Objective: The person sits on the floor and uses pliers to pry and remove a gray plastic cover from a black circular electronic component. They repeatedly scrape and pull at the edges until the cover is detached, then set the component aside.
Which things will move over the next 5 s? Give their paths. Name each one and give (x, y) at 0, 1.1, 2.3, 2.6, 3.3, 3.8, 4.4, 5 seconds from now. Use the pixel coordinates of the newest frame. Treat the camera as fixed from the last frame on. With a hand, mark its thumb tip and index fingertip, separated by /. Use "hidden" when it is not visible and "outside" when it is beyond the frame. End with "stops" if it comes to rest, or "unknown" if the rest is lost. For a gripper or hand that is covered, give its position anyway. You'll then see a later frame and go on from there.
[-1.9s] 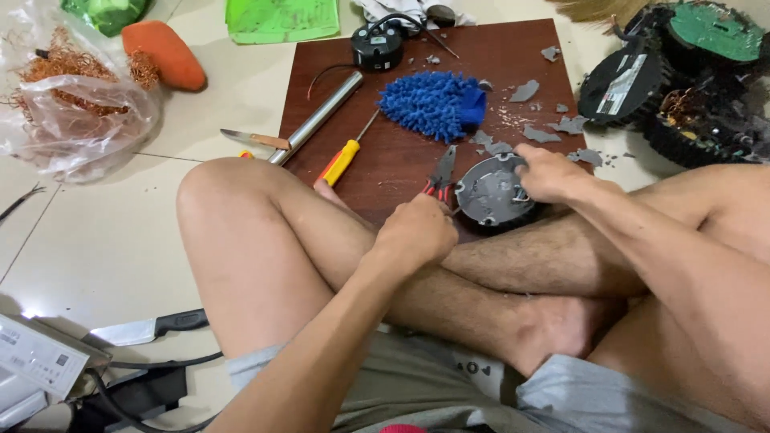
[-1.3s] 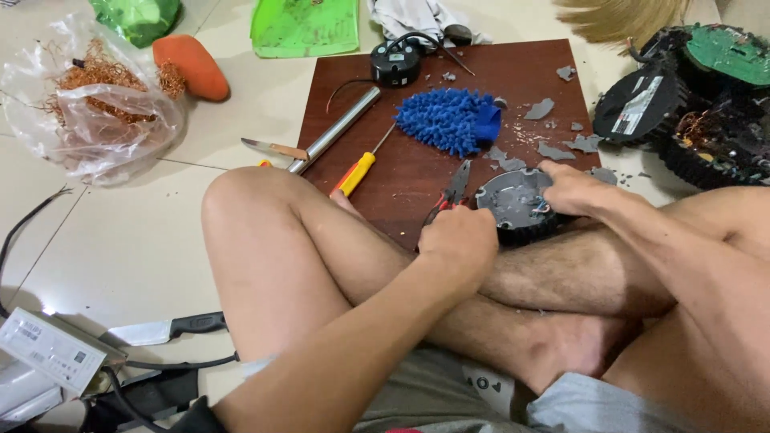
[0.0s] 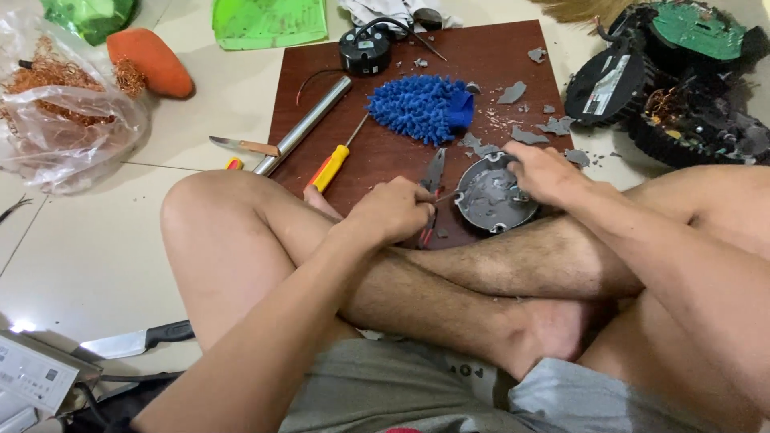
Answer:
round black finned housing: (496, 192) (498, 198) (494, 189) (501, 182) (502, 178) (506, 181) (520, 186) (520, 184)
thin metal screwdriver: (438, 200) (456, 224) (469, 218) (472, 217) (460, 215) (465, 218) (473, 224) hidden
left hand: (428, 209)/(432, 210) (444, 236)/(451, 233) (451, 219)/(435, 212) (460, 240)/(454, 235) (447, 227)/(456, 220) (454, 237)/(459, 235) (448, 250)/(455, 251) (477, 218)/(477, 222)
right hand: (507, 173)/(500, 165) (515, 178)/(510, 166) (517, 143)/(527, 184) (531, 161)/(529, 160) (522, 149)/(536, 134) (473, 192)/(497, 172) (477, 195)/(499, 189) (493, 187)/(506, 192)

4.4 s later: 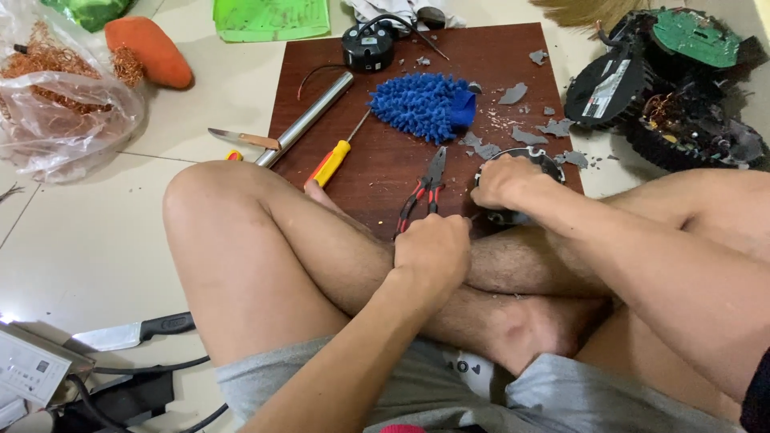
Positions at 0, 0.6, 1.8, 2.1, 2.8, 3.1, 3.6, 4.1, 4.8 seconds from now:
round black finned housing: (517, 184) (518, 183) (531, 185) (515, 184) (508, 185) (512, 187) (512, 187) (508, 187) (490, 193)
thin metal screwdriver: (472, 219) hidden (464, 206) (464, 205) (466, 202) (466, 201) (453, 216) stops
large gray cover fragment: hidden hidden hidden hidden (515, 163) (553, 134) (523, 82) (477, 74) (477, 74)
left hand: (447, 244)/(453, 245) (477, 214)/(476, 218) (437, 227)/(446, 225) (466, 231)/(469, 232) (456, 208)/(450, 216) (447, 215)/(444, 218) (445, 232)/(445, 228) (439, 225)/(448, 218) (429, 222)/(415, 219)
right hand: (475, 192)/(497, 187) (492, 185)/(503, 190) (497, 174)/(511, 196) (482, 193)/(503, 194) (479, 186)/(494, 200) (563, 116)/(555, 127) (540, 80)/(547, 80) (532, 158)/(537, 145) (506, 180)/(499, 158)

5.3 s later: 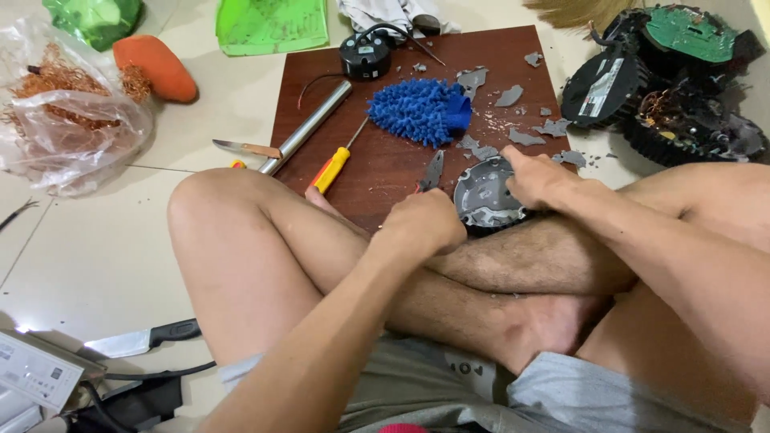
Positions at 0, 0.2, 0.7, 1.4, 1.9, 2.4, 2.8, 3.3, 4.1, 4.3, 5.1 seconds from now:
small gray cover fragment: hidden hidden (481, 185) (487, 160) (505, 141) (526, 120) stops
left hand: (444, 220)/(434, 225) (446, 232)/(455, 235) (436, 223)/(449, 218) (436, 226)/(448, 221) (434, 221)/(431, 217) (446, 239)/(446, 237) (439, 234)/(440, 234) (438, 236)/(444, 232) (435, 242)/(442, 242) (436, 242)/(430, 243) (441, 241)/(447, 243)
right hand: (507, 185)/(500, 159) (509, 186)/(505, 163) (476, 196)/(482, 179) (481, 176)/(483, 160) (492, 177)/(505, 163) (513, 173)/(520, 162) (510, 178)/(512, 168) (513, 176)/(513, 159) (510, 176)/(510, 160) (505, 177)/(503, 160) (499, 181)/(508, 172)

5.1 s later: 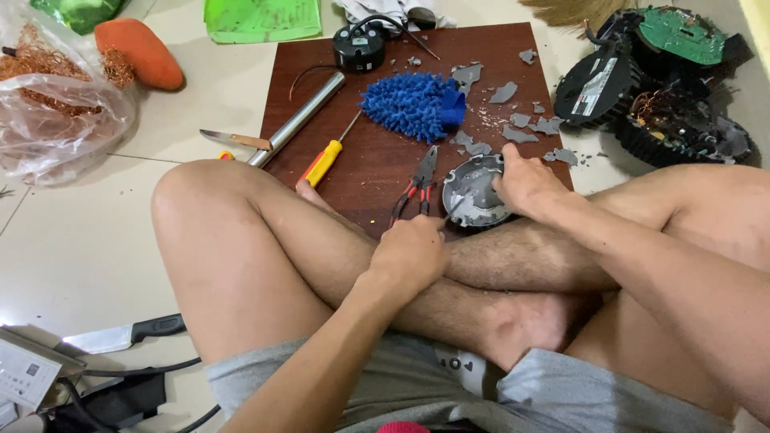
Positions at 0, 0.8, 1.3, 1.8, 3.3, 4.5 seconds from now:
thin metal screwdriver: (446, 218) (439, 206) (425, 197) (413, 190) (448, 226) (467, 218)
left hand: (436, 237)/(441, 240) (427, 220)/(437, 217) (413, 209)/(426, 207) (388, 202)/(410, 199) (434, 247)/(434, 242) (451, 252)/(452, 253)
right hand: (494, 179)/(503, 170) (493, 179)/(504, 170) (494, 180)/(506, 168) (482, 174)/(493, 172) (495, 174)/(498, 157) (502, 171)/(509, 155)

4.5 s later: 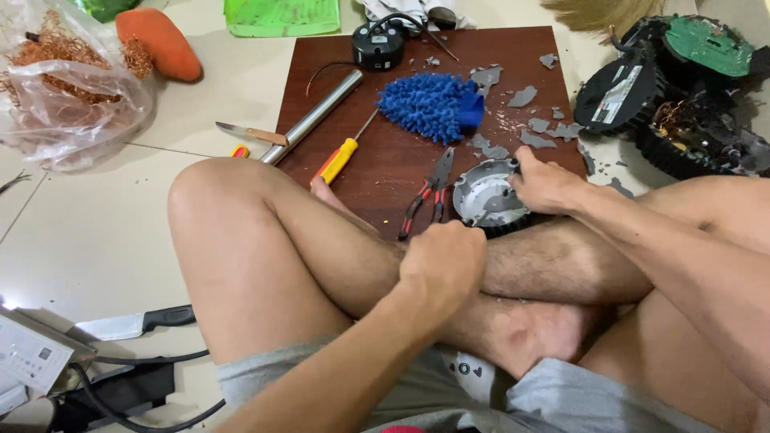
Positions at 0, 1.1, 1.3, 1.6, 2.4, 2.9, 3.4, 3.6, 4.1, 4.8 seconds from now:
thin metal screwdriver: (478, 226) (460, 229) (457, 228) (455, 231) (471, 226) (485, 235) (473, 228) (471, 231) stops
jagged gray cover fragment: (618, 188) (585, 152) (584, 150) (585, 149) (499, 118) stops
left hand: (460, 260)/(461, 260) (440, 238)/(453, 235) (436, 240)/(446, 233) (439, 242)/(448, 233) (452, 246)/(461, 249) (472, 265)/(483, 255) (460, 241)/(470, 234) (461, 242)/(474, 237) (461, 252)/(468, 241) (465, 248)/(467, 242)
right hand: (513, 178)/(520, 161) (623, 150)/(598, 146) (567, 165)/(590, 177) (580, 168)/(591, 167) (505, 168)/(508, 166) (513, 167)/(514, 165) (510, 170)/(515, 168) (498, 180)/(509, 157) (492, 203)/(490, 198) (500, 190)/(494, 171)

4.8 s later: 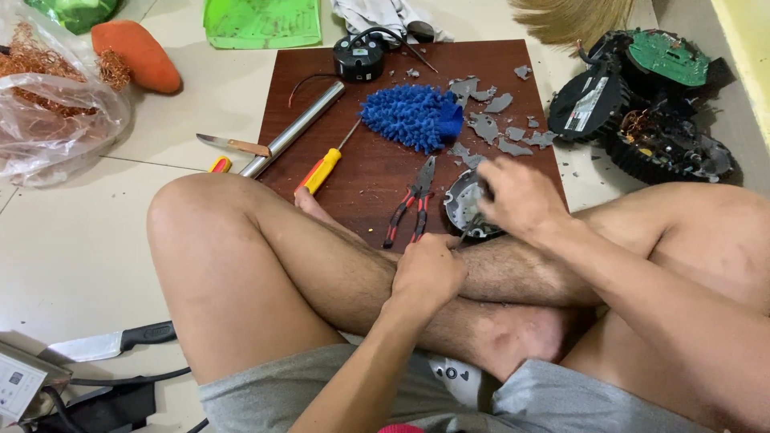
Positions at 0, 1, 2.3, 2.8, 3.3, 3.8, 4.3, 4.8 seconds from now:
thin metal screwdriver: (461, 239) (472, 240) (478, 236) (474, 237) (469, 239) (469, 231) stops
left hand: (457, 254)/(458, 247) (461, 259)/(451, 260) (460, 272)/(459, 265) (457, 266)/(464, 263) (452, 270)/(460, 268) (456, 246)/(467, 240) (453, 240)/(464, 233) (456, 244)/(464, 233)
right hand: (489, 196)/(484, 177) (502, 167)/(505, 174) (499, 164)/(504, 167) (500, 164)/(505, 167) (499, 165)/(506, 167) (497, 165)/(509, 170) (499, 165)/(507, 172) (492, 166)/(496, 180)

